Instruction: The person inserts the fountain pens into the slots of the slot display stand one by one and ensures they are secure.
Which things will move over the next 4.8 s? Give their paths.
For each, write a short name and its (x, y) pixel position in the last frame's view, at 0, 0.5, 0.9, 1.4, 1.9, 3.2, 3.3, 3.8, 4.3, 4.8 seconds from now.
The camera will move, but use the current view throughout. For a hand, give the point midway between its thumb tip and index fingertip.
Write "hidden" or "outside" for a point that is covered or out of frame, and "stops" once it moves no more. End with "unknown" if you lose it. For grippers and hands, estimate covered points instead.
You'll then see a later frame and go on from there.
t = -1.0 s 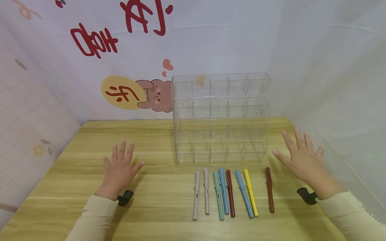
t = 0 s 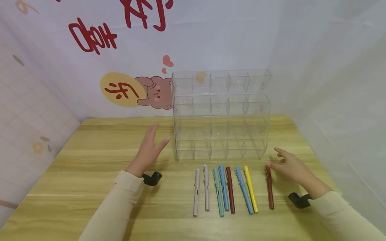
dark red fountain pen: (270, 187) (270, 187) (269, 186) (269, 186) (268, 180) (259, 119) (257, 114) (253, 92) (248, 74) (245, 61)
left hand: (162, 130) (173, 123) (176, 120) stops
right hand: (273, 157) (268, 162) (267, 166) (267, 169) (268, 163) (274, 103) (273, 97) (270, 74) (266, 57) (264, 47)

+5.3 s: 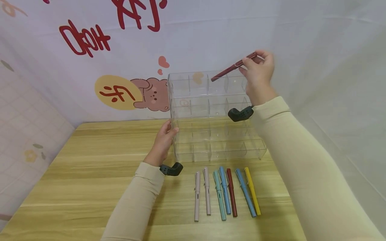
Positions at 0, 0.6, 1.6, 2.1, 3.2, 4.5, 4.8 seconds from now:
dark red fountain pen: (235, 67) (230, 73) stops
right hand: (250, 52) (244, 58) (241, 63) (241, 64) (274, 101) (251, 164) (249, 169)

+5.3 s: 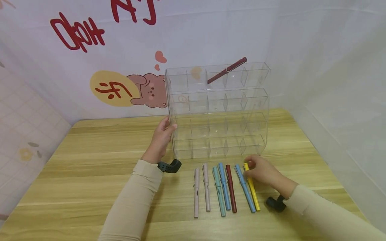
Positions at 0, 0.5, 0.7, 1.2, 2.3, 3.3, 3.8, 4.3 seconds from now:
yellow fountain pen: (252, 187) (253, 187) (254, 187) (256, 178) (266, 110) (273, 63) (269, 58) (253, 64)
right hand: (246, 169) (245, 171) (246, 170) (251, 159) (282, 91) (298, 47) (291, 45) (273, 51)

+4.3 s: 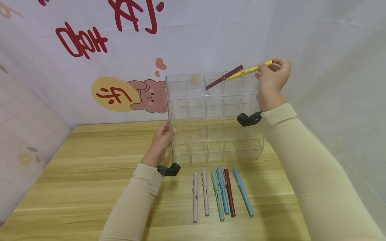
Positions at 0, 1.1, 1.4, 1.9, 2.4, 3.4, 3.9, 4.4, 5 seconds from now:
right hand: (267, 59) (258, 63) (258, 63) (262, 64) (267, 87) (244, 153) (236, 168) (235, 171) (236, 171)

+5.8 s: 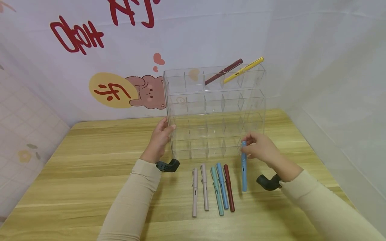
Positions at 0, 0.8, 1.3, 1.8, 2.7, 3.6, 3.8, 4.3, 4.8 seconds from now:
blue fountain pen: (244, 167) (242, 116) (241, 91) (234, 89) (224, 97) stops
right hand: (242, 146) (256, 98) (260, 77) (251, 78) (236, 87) (237, 89) (239, 89) (238, 122) (232, 150)

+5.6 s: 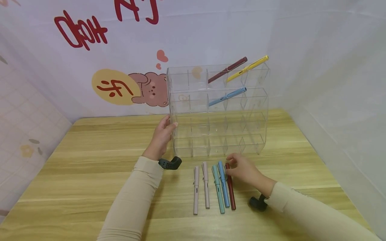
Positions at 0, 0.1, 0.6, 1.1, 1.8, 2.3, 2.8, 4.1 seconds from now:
dark red fountain pen: (230, 187) (230, 187) (232, 186) (234, 187) (235, 177) (244, 148) (261, 113) (256, 90)
right hand: (227, 167) (226, 168) (226, 170) (227, 171) (232, 158) (249, 130) (276, 97) (272, 79)

